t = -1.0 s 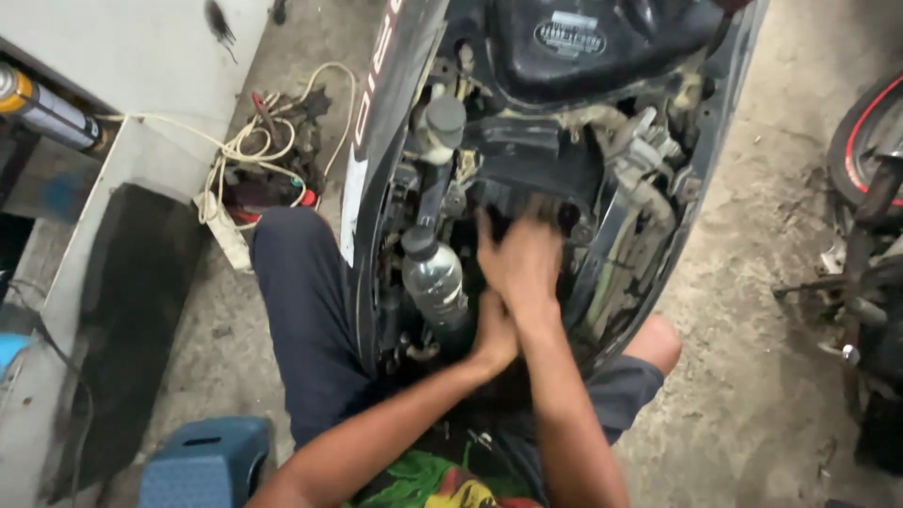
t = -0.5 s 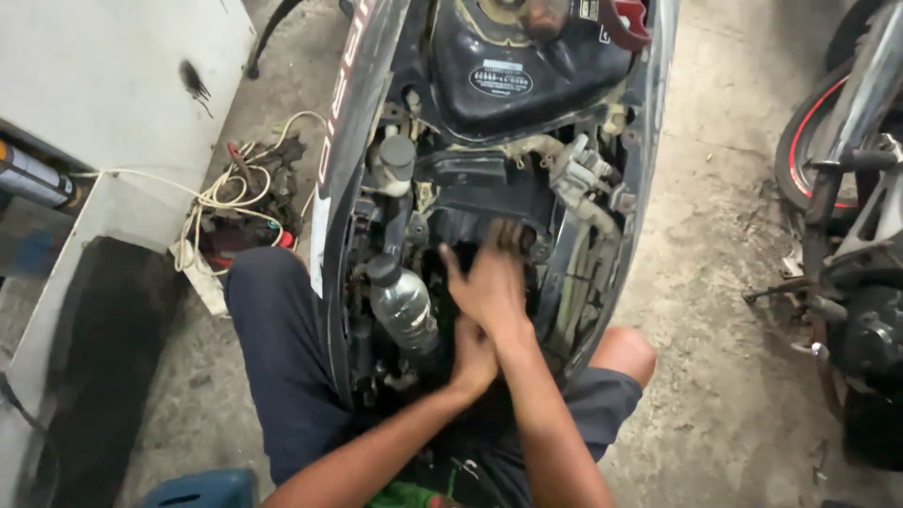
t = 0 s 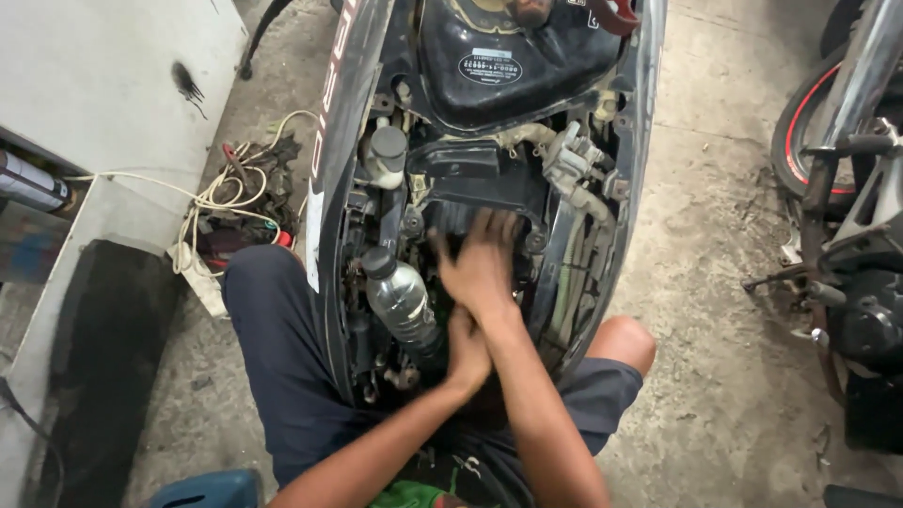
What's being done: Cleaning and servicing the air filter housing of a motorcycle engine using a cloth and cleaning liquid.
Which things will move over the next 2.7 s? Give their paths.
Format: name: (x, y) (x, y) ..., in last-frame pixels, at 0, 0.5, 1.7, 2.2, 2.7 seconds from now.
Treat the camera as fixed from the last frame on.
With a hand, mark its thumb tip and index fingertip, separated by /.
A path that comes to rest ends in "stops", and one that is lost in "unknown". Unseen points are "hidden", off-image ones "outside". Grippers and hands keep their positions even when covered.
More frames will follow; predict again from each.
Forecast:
dark cleaning cloth: hidden (515, 229) (475, 272) (462, 242) (466, 260)
left hand: (497, 299)/(493, 274) (503, 322)/(496, 297) (478, 298)/(471, 282) (497, 320)/(468, 288) (481, 313)/(464, 283)
right hand: (430, 233)/(486, 206) (494, 259)/(491, 263) (495, 248)/(503, 247) (471, 258)/(462, 223) (475, 253)/(481, 239)

